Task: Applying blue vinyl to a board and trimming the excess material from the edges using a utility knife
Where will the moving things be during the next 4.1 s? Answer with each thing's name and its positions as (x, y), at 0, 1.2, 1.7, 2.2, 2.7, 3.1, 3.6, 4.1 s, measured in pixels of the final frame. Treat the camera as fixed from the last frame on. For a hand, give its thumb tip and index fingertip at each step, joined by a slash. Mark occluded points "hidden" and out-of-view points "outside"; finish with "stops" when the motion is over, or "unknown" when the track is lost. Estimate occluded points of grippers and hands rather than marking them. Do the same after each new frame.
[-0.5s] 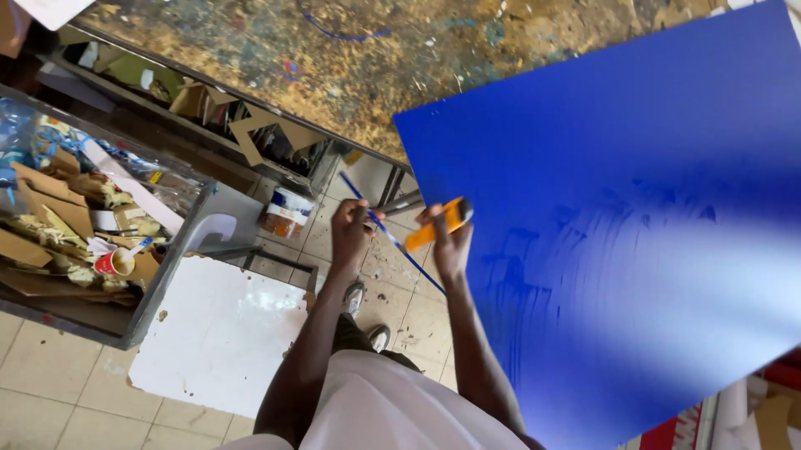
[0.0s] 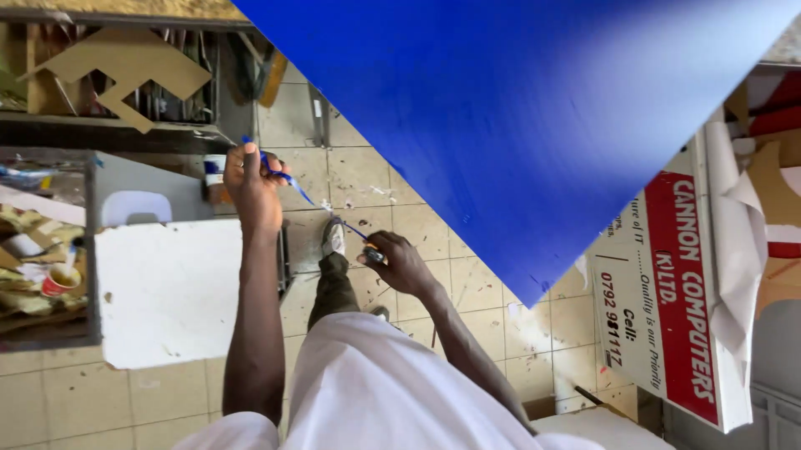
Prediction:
orange utility knife: (372, 255) outside outside (265, 53) (582, 282) (680, 321) (732, 297) (799, 193)
long blue vinyl strip: (298, 189) outside outside (196, 10) (536, 306) (664, 306) (754, 284) outside
left hand: (248, 141)/(255, 146) outside outside (211, 18)/(210, 6) (532, 291)/(535, 292) (665, 305)/(667, 310) (796, 275)/outside outside
right hand: (361, 257)/(364, 241) outside outside (252, 71)/(245, 54) (560, 269)/(564, 264) (669, 309)/(667, 304) (732, 280)/(731, 272) (796, 184)/(787, 181)

